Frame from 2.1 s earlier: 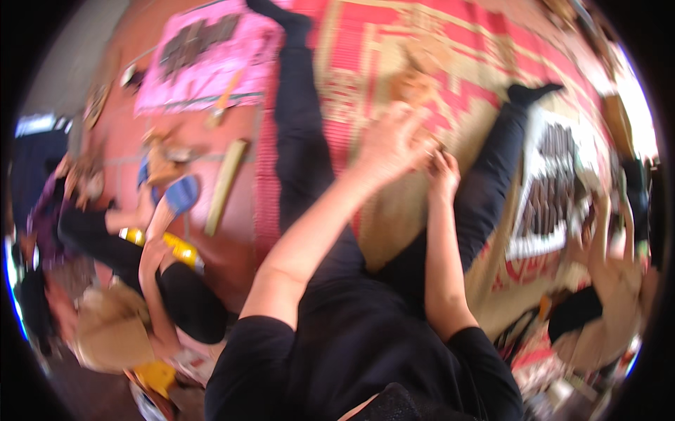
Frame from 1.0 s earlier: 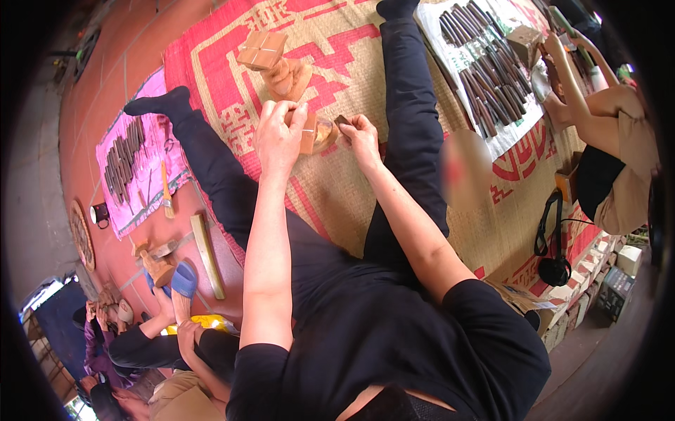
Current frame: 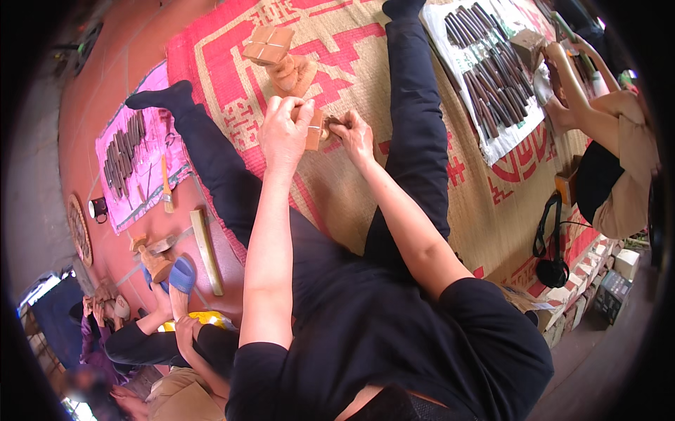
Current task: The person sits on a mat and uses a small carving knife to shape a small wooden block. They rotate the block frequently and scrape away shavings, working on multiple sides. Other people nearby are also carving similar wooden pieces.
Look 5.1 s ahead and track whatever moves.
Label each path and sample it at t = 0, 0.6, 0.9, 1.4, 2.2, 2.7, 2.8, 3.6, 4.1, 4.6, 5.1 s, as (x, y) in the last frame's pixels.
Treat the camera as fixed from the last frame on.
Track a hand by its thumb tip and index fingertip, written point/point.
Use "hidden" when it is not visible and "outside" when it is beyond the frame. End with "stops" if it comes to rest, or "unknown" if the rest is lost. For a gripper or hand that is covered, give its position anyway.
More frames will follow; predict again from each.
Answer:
small dark folded sandpaper piece: (332, 122) (343, 132) (349, 125) (341, 129) (345, 124) (339, 122) (344, 115) (345, 109) (345, 120) (338, 115) (328, 126)
right hand: (330, 125)/(339, 126) (339, 135)/(351, 137) (343, 126)/(351, 127) (340, 129)/(347, 131) (343, 122)/(347, 119) (340, 122)/(346, 120) (340, 117)/(347, 115) (338, 112)/(350, 112) (336, 122)/(346, 122) (333, 122)/(344, 124) (333, 133)/(339, 131)

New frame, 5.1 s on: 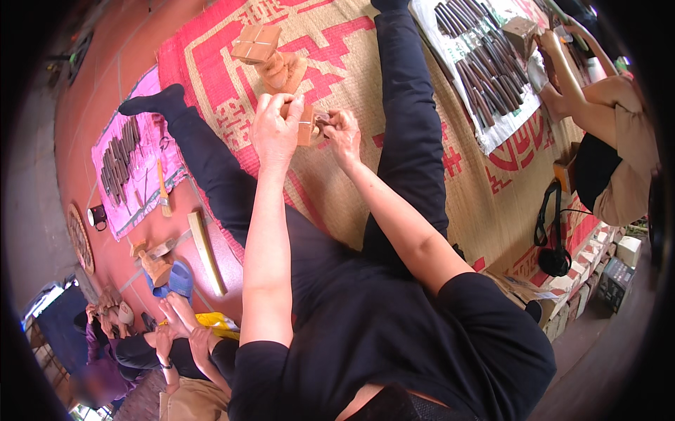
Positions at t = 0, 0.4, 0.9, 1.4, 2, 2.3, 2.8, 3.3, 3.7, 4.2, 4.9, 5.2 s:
carved wooden figure with square block end: (307, 125) (309, 125) (308, 126) (310, 129) (318, 114) (316, 130) (310, 124) (321, 116) (320, 116) (321, 115) (310, 125) (310, 123)
small dark folded sandpaper piece: (323, 121) (332, 118) (326, 119) (329, 123) (342, 127) (337, 127) (349, 105) (350, 108) (352, 108) (348, 109) (346, 119) (324, 145)
left hand: (302, 99)/(293, 102) (302, 98)/(292, 101) (301, 98)/(293, 102) (305, 97)/(296, 99) (312, 91)/(304, 93) (307, 96)/(299, 99) (301, 95)/(293, 100) (311, 92)/(302, 98) (310, 91)/(301, 99) (312, 90)/(302, 98) (302, 94)/(292, 100) (302, 95)/(292, 101)
right hand: (328, 128)/(334, 125) (324, 123)/(337, 122) (325, 126)/(335, 124) (333, 123)/(333, 116) (337, 130)/(344, 126) (327, 138)/(334, 131) (347, 107)/(355, 107) (347, 112)/(351, 110) (347, 114)/(351, 114) (344, 113)/(346, 112) (342, 123)/(345, 122) (329, 140)/(332, 140)

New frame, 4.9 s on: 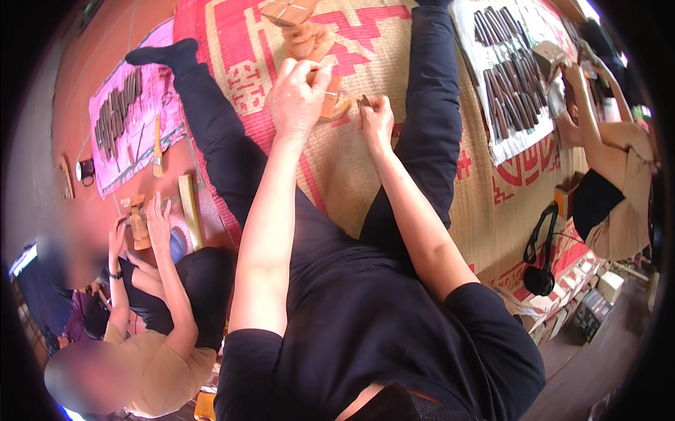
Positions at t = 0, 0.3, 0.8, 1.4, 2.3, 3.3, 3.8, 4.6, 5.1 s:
small dark folded sandpaper piece: (364, 102) (336, 124) (355, 110) (345, 93) (345, 92) (351, 95) (355, 97) (345, 91) (353, 89)
right hand: (360, 105)/(362, 105) (342, 120)/(345, 121) (355, 110)/(357, 108) (346, 97)/(352, 94) (346, 96)/(355, 98) (347, 97)/(354, 99) (351, 98)/(357, 98) (343, 94)/(350, 96) (347, 93)/(353, 95)

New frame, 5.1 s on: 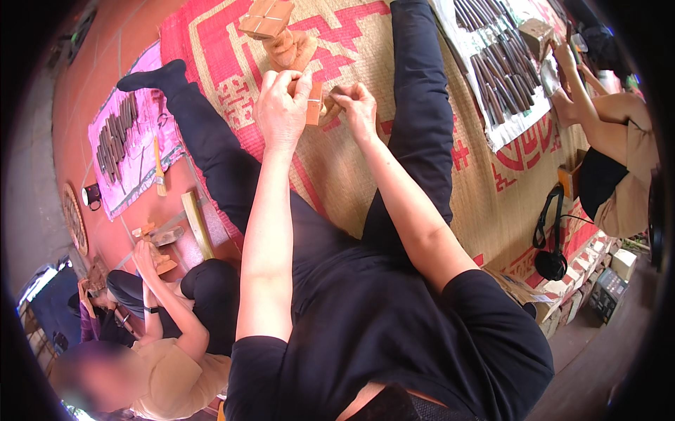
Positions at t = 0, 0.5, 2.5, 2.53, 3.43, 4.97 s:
small dark folded sandpaper piece: (340, 92) (337, 91) (352, 93) (347, 91) (341, 99) (334, 125)
right hand: (334, 96)/(341, 97) (335, 94)/(342, 96) (345, 96)/(350, 99) (344, 95)/(349, 99) (340, 100)/(346, 100) (329, 113)/(333, 110)

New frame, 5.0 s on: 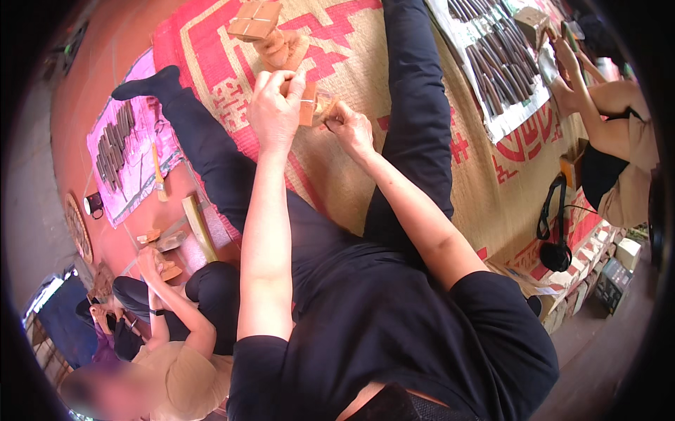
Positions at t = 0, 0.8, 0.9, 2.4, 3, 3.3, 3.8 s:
small dark folded sandpaper piece: (331, 121) (326, 97) (328, 114) (334, 112) (325, 96) (335, 88) (333, 93)
right hand: (325, 109)/(329, 106) (321, 96)/(324, 95) (328, 113)/(331, 111) (332, 115)/(334, 112) (324, 100)/(325, 97) (332, 96)/(333, 92) (333, 99)/(335, 95)

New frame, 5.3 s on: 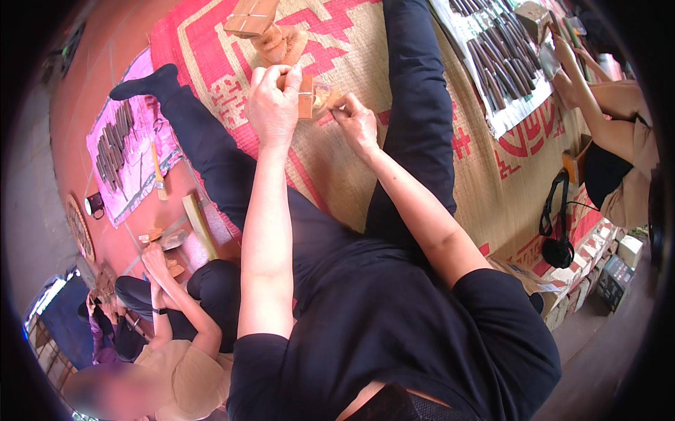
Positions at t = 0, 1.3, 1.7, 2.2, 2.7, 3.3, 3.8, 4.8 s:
small dark folded sandpaper piece: (339, 109) (335, 110) (345, 88) (330, 95) (327, 89) (337, 99) (337, 93) (327, 99)
right hand: (333, 109)/(338, 105) (329, 111)/(331, 108) (340, 92)/(346, 88) (330, 99)/(335, 94) (321, 91)/(330, 85) (335, 97)/(341, 95) (334, 93)/(340, 93) (324, 96)/(330, 90)

